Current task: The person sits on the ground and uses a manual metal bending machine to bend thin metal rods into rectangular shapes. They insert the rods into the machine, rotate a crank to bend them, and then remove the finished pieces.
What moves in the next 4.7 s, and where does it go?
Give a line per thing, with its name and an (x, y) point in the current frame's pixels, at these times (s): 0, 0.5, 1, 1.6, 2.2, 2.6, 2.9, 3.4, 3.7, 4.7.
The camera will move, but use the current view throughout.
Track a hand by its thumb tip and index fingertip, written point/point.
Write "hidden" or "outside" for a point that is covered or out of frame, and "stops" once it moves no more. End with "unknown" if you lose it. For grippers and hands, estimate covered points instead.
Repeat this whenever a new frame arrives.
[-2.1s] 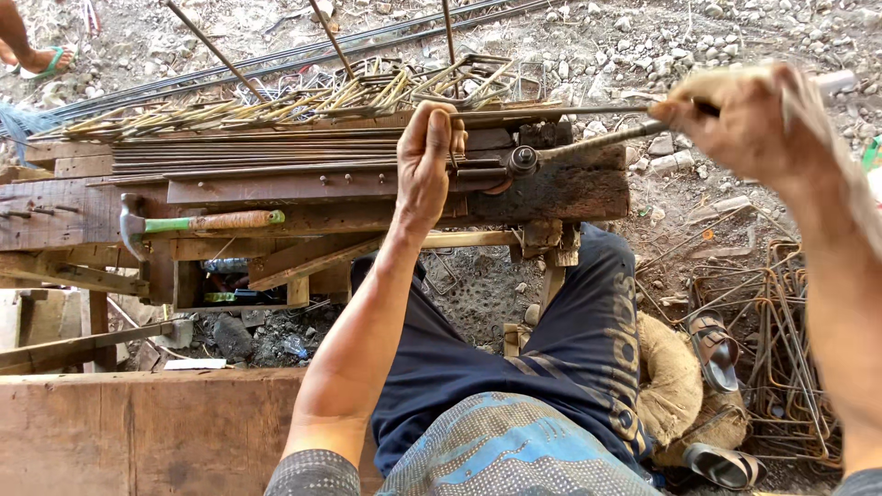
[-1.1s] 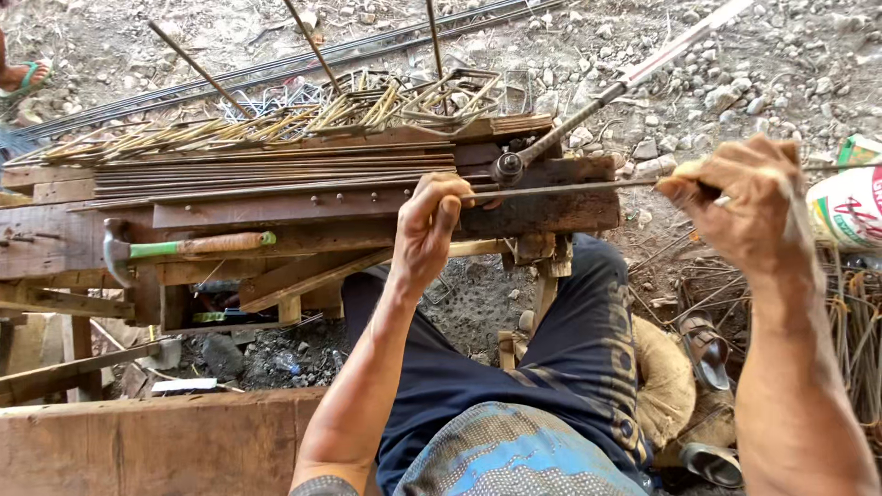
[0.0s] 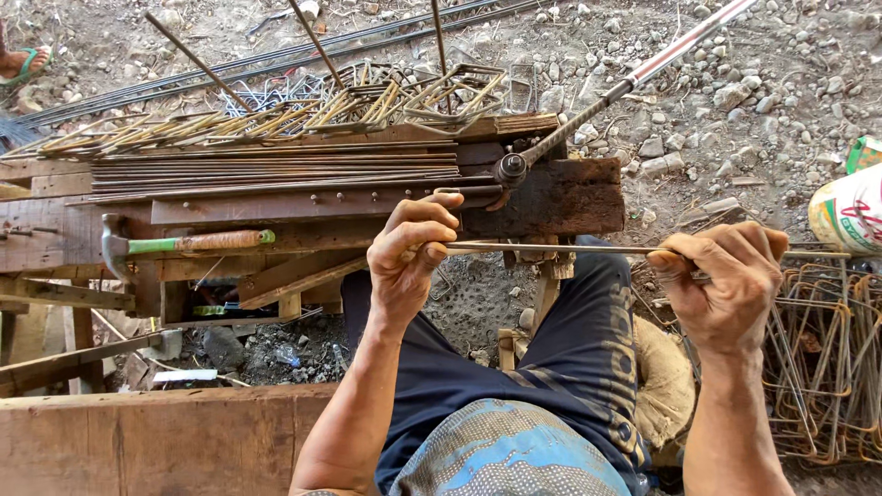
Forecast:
thin bent metal rod: (524, 247) (525, 173) (508, 197) (498, 183) (493, 182) (495, 183) (499, 183) (497, 186) (495, 185) (485, 188)
long metal bender lever: (624, 85) (624, 85) (624, 85) (624, 85) (624, 85) (624, 85) (624, 85) (624, 85) (624, 85) (637, 108)
left hand: (438, 250)/(453, 240) (434, 255)/(453, 263) (437, 281)/(449, 291) (442, 271)/(436, 234) (438, 267)/(439, 238) (444, 274)/(438, 239) (446, 273)/(438, 239) (439, 271)/(436, 237) (443, 268)/(440, 230) (436, 276)/(428, 239)
right hand: (650, 257)/(662, 248) (657, 234)/(661, 249) (636, 241)/(644, 246) (583, 184)/(599, 194) (581, 173)/(604, 195) (570, 180)/(582, 195) (555, 176)/(564, 190) (555, 176)/(566, 192) (562, 166)/(565, 171) (628, 120)/(646, 112)

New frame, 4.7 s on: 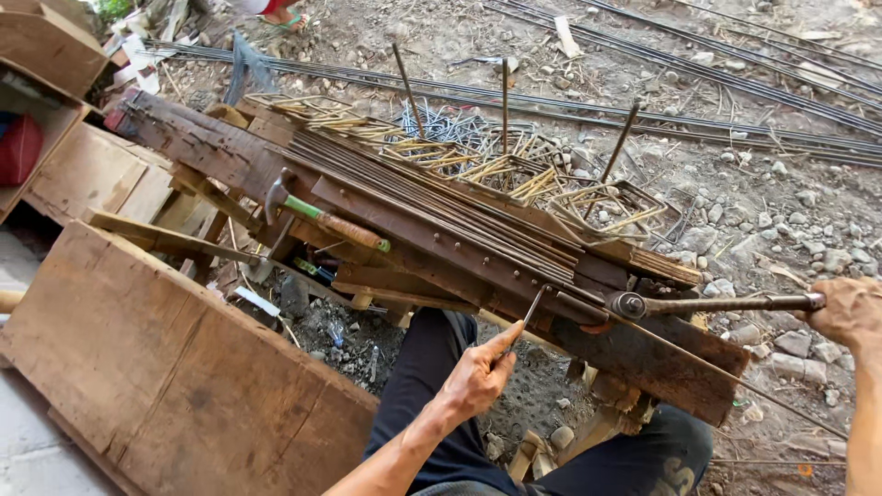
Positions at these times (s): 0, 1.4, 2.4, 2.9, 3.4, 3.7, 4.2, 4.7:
thin bent metal rod: (604, 311) (613, 334) (614, 335) (612, 349) (609, 372) (610, 371) (619, 338) (619, 314)
long metal bender lever: (806, 302) (821, 477) (797, 495) outside (801, 489) (804, 290) stops
left hand: (513, 361)/(523, 322) (509, 384)/(520, 357) (505, 436)/(527, 420) (523, 495)/outside outside (583, 484)/outside (544, 295)/(560, 271) (567, 238)/(575, 236)
right hand: (789, 309)/(815, 311) (774, 462)/(815, 495) (759, 488)/outside outside (751, 492)/(813, 487) outside/(607, 470) (671, 361)/(665, 349) (697, 246)/(695, 257)

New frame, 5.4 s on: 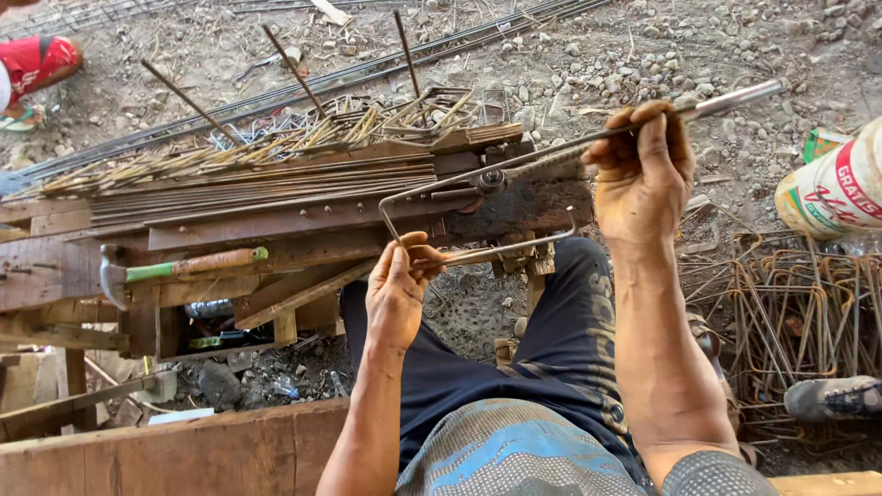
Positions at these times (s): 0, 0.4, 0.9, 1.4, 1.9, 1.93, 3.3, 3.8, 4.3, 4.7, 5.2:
thin bent metal rod: (434, 186) (453, 228) (442, 217) (405, 175) (410, 187) (410, 187) (418, 209) (394, 157) (412, 199) (411, 216) (445, 200)
left hand: (399, 249)/(420, 234) (401, 252)/(404, 242) (380, 235)/(385, 223) (351, 190)/(354, 188) (346, 178)/(361, 190) (345, 178)/(361, 191) (352, 204)/(369, 214) (344, 178)/(368, 170) (388, 255)/(396, 234) (391, 276)/(394, 249) (407, 241)/(416, 217)
right hand: (661, 121)/(641, 121) (657, 160)/(641, 158) (623, 167)/(609, 167) (548, 145)/(539, 144) (558, 194)/(547, 189) (557, 199)/(547, 194) (562, 197)/(548, 196) (603, 138)/(589, 139) (612, 186)/(598, 187) (608, 206)/(596, 205) (521, 279)/(510, 276)

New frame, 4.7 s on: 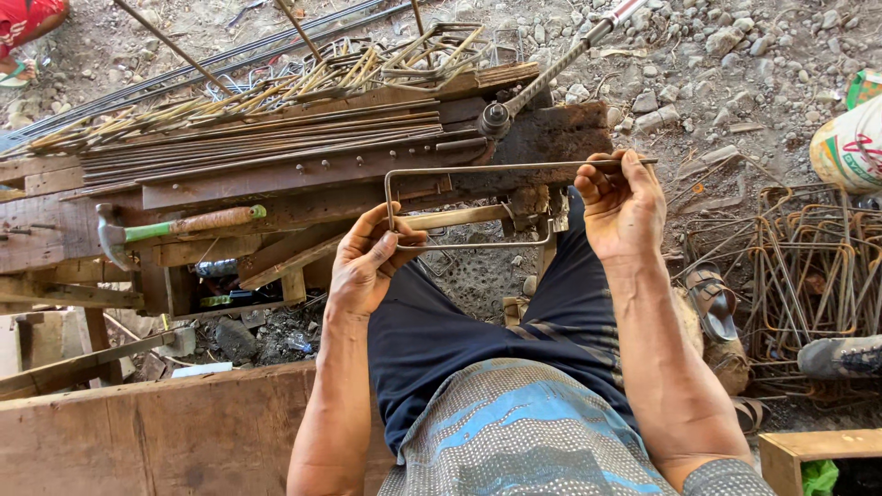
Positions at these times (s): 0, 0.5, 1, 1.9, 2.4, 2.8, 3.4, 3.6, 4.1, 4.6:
thin bent metal rod: (413, 171) (450, 153) (489, 138) (488, 137) (485, 137) (491, 137) stops
long metal bender lever: (605, 26) (605, 26) (605, 26) (605, 26) (605, 26) (605, 26) (605, 26) (605, 26) (654, 83) (683, 200)
left hand: (393, 236)/(396, 207) (408, 199)/(418, 172) (438, 222)/(433, 203) (428, 190)/(423, 170) (421, 181)/(416, 159) (440, 227)/(432, 188) (432, 229)/(428, 190) (435, 228)/(423, 189) (436, 231)/(427, 192) (432, 232)/(417, 212)
right hand: (630, 158)/(617, 157) (532, 239)/(520, 236) (508, 225)/(499, 218) (506, 215)/(497, 189) (498, 178)/(495, 169) (507, 234)/(502, 188) (492, 230)/(490, 197) (573, 108)/(555, 54) (660, 94)/(646, 81) (657, 202)/(700, 222)

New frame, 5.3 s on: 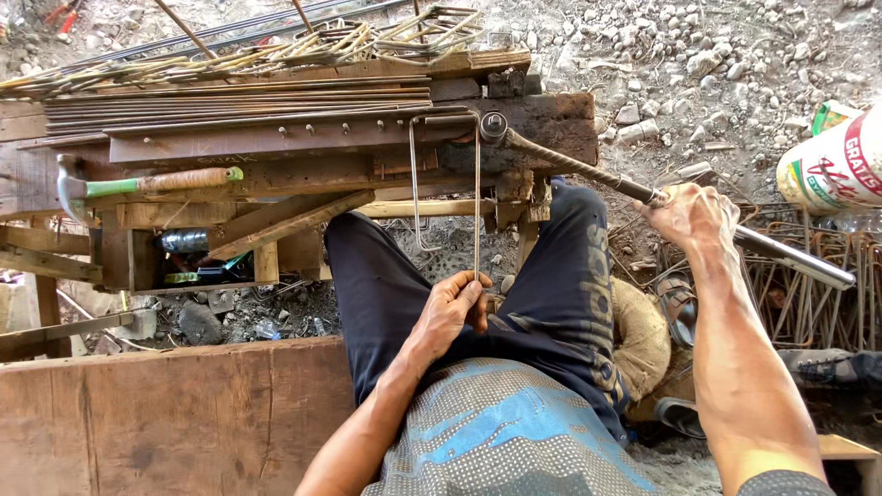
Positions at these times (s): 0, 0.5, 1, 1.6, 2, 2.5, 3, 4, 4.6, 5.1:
thin bent metal rod: (478, 121) (477, 119) (478, 123) (478, 121) (477, 121) (477, 120) (474, 117) (484, 122) (503, 114) (464, 26)
long metal bender lever: (657, 198) (656, 200) (657, 198) (657, 204) (657, 206) (660, 197) (656, 192) (601, 45) stops
left hand: (481, 283)/(491, 286) (476, 280)/(486, 285) (402, 247)/(405, 232) (413, 203)/(426, 196) (417, 207)/(430, 197) (476, 292)/(490, 281) (487, 297)/(497, 286) (490, 290)/(486, 237) (454, 195)/(463, 185) (407, 191)/(413, 184)
right hand: (628, 200)/(675, 222) (630, 200)/(667, 218) (631, 198)/(669, 212) (629, 205)/(671, 219) (628, 204)/(666, 221) (630, 196)/(662, 208) (633, 192)/(658, 196) unknown

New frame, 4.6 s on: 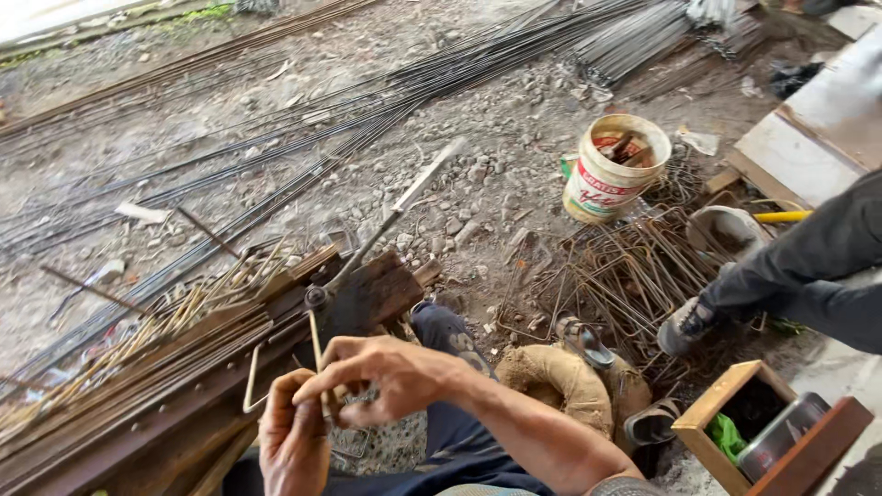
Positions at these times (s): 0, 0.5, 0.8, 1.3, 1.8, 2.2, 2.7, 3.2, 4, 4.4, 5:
thin bent metal rod: (311, 317) (238, 296) (256, 327) (254, 374) (228, 383) (223, 369) stops
long metal bender lever: (395, 214) (395, 214) (395, 214) (395, 214) (395, 214) (395, 214) (395, 214) (391, 207) (408, 212) (454, 236) (485, 285)
left hand: (308, 392)/(313, 380) (277, 407)/(280, 398) (239, 430)/(249, 408) (221, 430)/(221, 399) (216, 428)/(192, 409) (205, 409)/(194, 389) (214, 409)/(199, 389) (216, 414)/(195, 397) (336, 368)/(331, 367) stops
right hand: (346, 414)/(302, 396) (340, 288)/(331, 302) (420, 250)/(411, 266) (425, 259)/(413, 278) (380, 268)/(370, 288) (354, 271)/(344, 284) (370, 245)/(369, 261) (386, 210)/(376, 202) (411, 213)/(412, 206) (449, 232)/(466, 237) (472, 300)/(496, 293)

